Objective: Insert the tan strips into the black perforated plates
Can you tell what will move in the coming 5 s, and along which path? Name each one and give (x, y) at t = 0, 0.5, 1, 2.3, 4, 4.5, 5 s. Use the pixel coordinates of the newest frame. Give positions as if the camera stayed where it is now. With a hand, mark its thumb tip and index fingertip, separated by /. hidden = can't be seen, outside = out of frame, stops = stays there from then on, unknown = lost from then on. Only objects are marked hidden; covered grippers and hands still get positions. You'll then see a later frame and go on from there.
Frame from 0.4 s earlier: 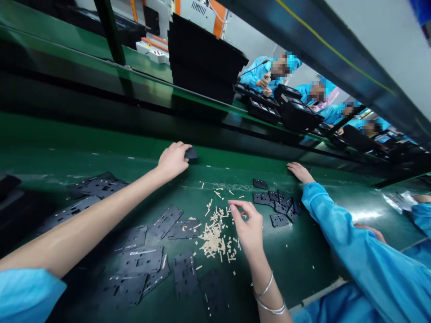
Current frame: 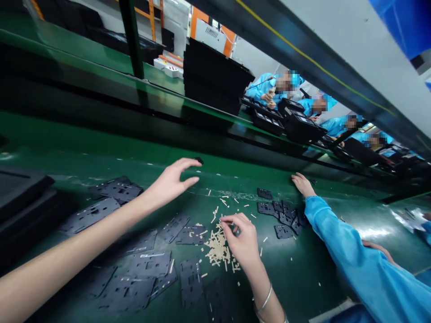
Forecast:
black perforated plate: (199, 161) (199, 161) (206, 165) (262, 193) stops
left hand: (197, 178)/(201, 166) (186, 217)/(188, 205) (199, 169)/(197, 163) (202, 175)/(206, 166) unknown
right hand: (226, 223)/(220, 223) (200, 246)/(198, 230) (204, 240)/(204, 229) (199, 247)/(200, 251) (226, 222)/(222, 219) (207, 244)/(206, 245) (223, 281)/(227, 267)

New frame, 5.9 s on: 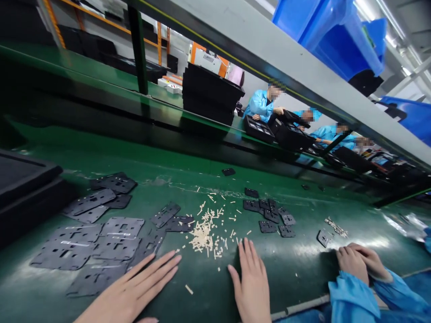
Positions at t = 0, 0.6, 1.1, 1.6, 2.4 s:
black perforated plate: (156, 280) (131, 280) stops
black perforated plate: (165, 214) (167, 206) (154, 205) (154, 205) (160, 205)
black perforated plate: (179, 223) (180, 222) (163, 218) (163, 218) hidden
left hand: (158, 317)/(183, 274) (173, 224)/(180, 218) (149, 295)/(170, 267) (196, 291)/(203, 248) (156, 203)/(158, 206)
right hand: (232, 266)/(238, 242) (226, 250)/(224, 227) (224, 229)/(218, 216) (214, 229)/(205, 217) (211, 231)/(201, 220)

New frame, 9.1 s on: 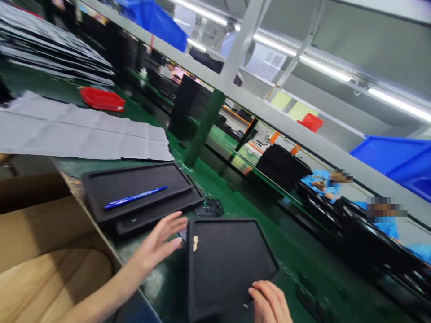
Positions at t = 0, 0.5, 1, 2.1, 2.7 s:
pile of tan strips: hidden (267, 306) (262, 318) outside outside
left hand: (178, 231)/(180, 214) outside (278, 304)/(271, 272) outside outside

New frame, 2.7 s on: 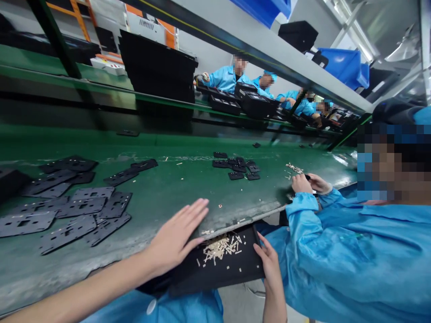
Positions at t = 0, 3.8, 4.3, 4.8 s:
pile of tan strips: (221, 248) outside stops
black tray: (215, 263) outside stops
right hand: (256, 243)/(257, 231) (156, 162)/(152, 164) outside (156, 177)/(156, 182)

